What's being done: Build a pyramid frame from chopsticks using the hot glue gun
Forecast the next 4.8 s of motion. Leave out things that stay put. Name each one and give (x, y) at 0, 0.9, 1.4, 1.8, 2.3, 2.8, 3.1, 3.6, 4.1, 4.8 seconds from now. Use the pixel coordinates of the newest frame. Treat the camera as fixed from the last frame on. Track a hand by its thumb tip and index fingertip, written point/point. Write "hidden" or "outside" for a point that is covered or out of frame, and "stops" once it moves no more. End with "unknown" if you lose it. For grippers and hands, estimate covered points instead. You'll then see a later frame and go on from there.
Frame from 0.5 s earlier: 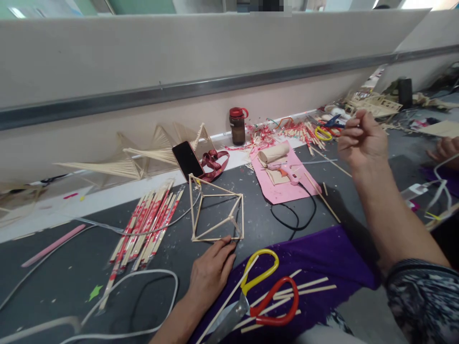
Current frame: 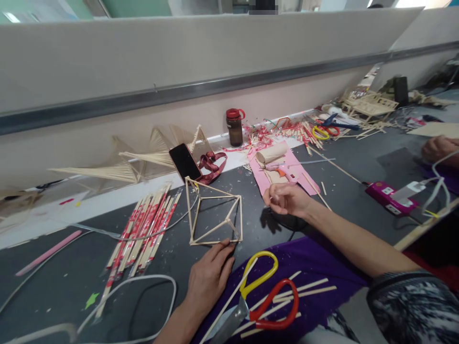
left hand: (230, 258)/(235, 248) (231, 260)/(235, 249) (232, 260)/(235, 249) (231, 259)/(235, 248) (230, 259)/(235, 248) (228, 260)/(235, 250) (229, 261)/(235, 251) (209, 201)/(215, 193) (237, 140)/(238, 129) (187, 114)/(187, 118)
right hand: (275, 194)/(277, 199) (237, 207)/(237, 227) (268, 180)/(265, 188) (304, 102)/(301, 113) (236, 121)/(237, 126) (228, 146)/(229, 146) (219, 141)/(222, 143) (229, 108)/(215, 132) (231, 115)/(218, 140) (255, 137)/(254, 142)

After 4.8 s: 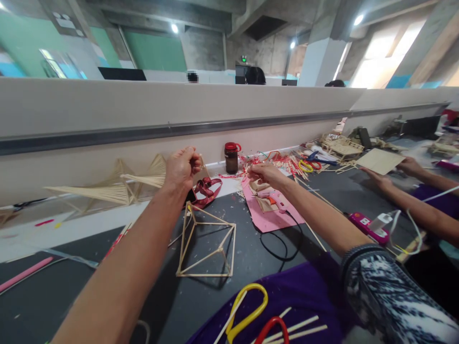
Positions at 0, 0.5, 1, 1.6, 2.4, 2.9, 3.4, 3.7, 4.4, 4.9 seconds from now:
left hand: (196, 149)/(196, 153) (205, 155)/(205, 156) (227, 177)/(226, 175) (220, 164)/(221, 163) (216, 172)/(222, 161) (219, 173)/(222, 162) (224, 174)/(225, 164) (232, 181)/(230, 172) (209, 162)/(206, 164) (212, 156)/(212, 157)
right hand: (251, 169)/(249, 173) (254, 180)/(259, 184) (242, 197)/(251, 202) (228, 215)/(228, 217) (243, 217)/(239, 218) (234, 197)/(236, 203) (224, 189)/(224, 194) (223, 175)/(228, 181) (262, 188)/(259, 191) (245, 195)/(240, 196)

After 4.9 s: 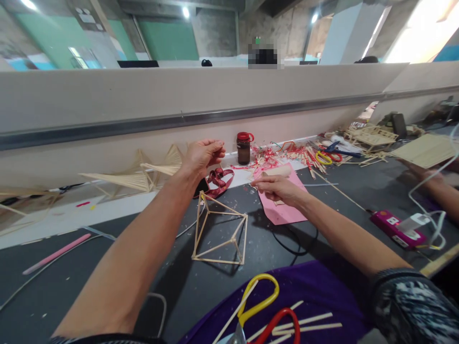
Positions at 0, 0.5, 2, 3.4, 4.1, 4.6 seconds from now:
left hand: (223, 145)/(224, 146) (213, 147)/(213, 147) (236, 174)/(237, 167) (181, 250)/(182, 234) (238, 187)/(239, 169) (254, 184)/(257, 175)
right hand: (257, 186)/(252, 187) (250, 193)/(252, 197) (252, 195)/(250, 197) (261, 187)/(257, 185) (260, 193)/(256, 196) (246, 178)/(246, 181)

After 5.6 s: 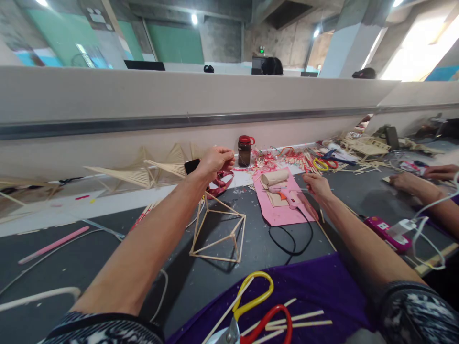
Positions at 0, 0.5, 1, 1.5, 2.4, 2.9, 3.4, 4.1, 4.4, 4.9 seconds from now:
left hand: (236, 155)/(234, 157) (245, 162)/(242, 162) (220, 159)/(224, 155) (214, 158)/(216, 156) (185, 249)/(191, 249) (210, 277)/(215, 276) (218, 277)/(226, 263) (220, 278)/(226, 263) (220, 278)/(227, 263) (205, 274)/(209, 273)
right hand: (301, 176)/(300, 177) (236, 176)/(235, 175) (250, 160)/(247, 161) (248, 170)/(244, 171) (255, 166)/(253, 169) (247, 211)/(241, 211) (250, 186)/(250, 186) (249, 172)/(244, 172) (251, 172)/(246, 170) (254, 213)/(251, 213)

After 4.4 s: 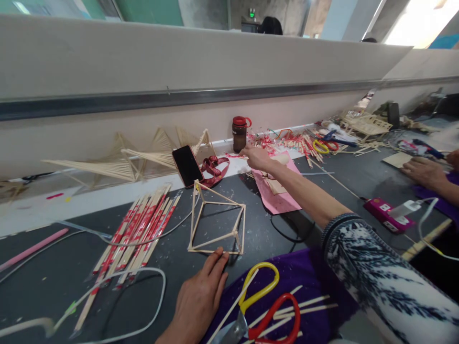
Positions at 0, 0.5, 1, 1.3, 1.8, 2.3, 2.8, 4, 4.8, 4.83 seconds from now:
left hand: (222, 273)/(229, 256) (206, 273)/(210, 271) (198, 265)/(203, 261) (190, 261)/(193, 248) (190, 250)/(191, 242) (199, 247)/(199, 237) (193, 230)/(195, 220) (202, 214)/(205, 209) stops
right hand: (248, 158)/(243, 157) (255, 203)/(250, 203) (260, 213)/(255, 213) (252, 211)/(246, 205) (245, 211)/(242, 209) (253, 218)/(250, 214) (252, 220)/(251, 215) (247, 229)/(248, 226) (234, 181)/(226, 180) (233, 183)/(225, 182)

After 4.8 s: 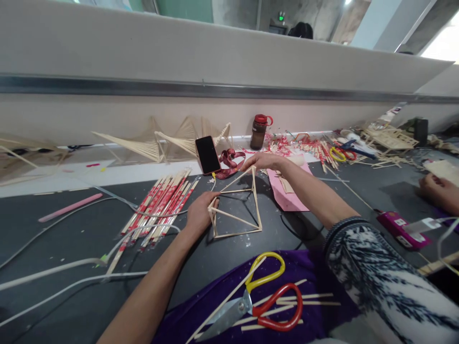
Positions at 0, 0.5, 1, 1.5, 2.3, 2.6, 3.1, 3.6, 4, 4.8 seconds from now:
wooden chopstick pyramid frame: (236, 205) (236, 207) (236, 208) (236, 208) (239, 208) (246, 205) stops
left hand: (217, 200)/(221, 196) (217, 199)/(221, 196) (217, 199)/(220, 196) (204, 214)/(211, 207) (218, 237)/(218, 235) (227, 238)/(226, 238) (231, 241)/(230, 243) stops
right hand: (249, 174)/(242, 173) (248, 182)/(240, 182) (272, 141)/(272, 146) (274, 209)/(273, 211) (268, 225)/(267, 227) (252, 243)/(249, 234) (240, 236)/(239, 234) (242, 238)/(241, 235) (288, 203)/(289, 208) (239, 238)/(239, 236)

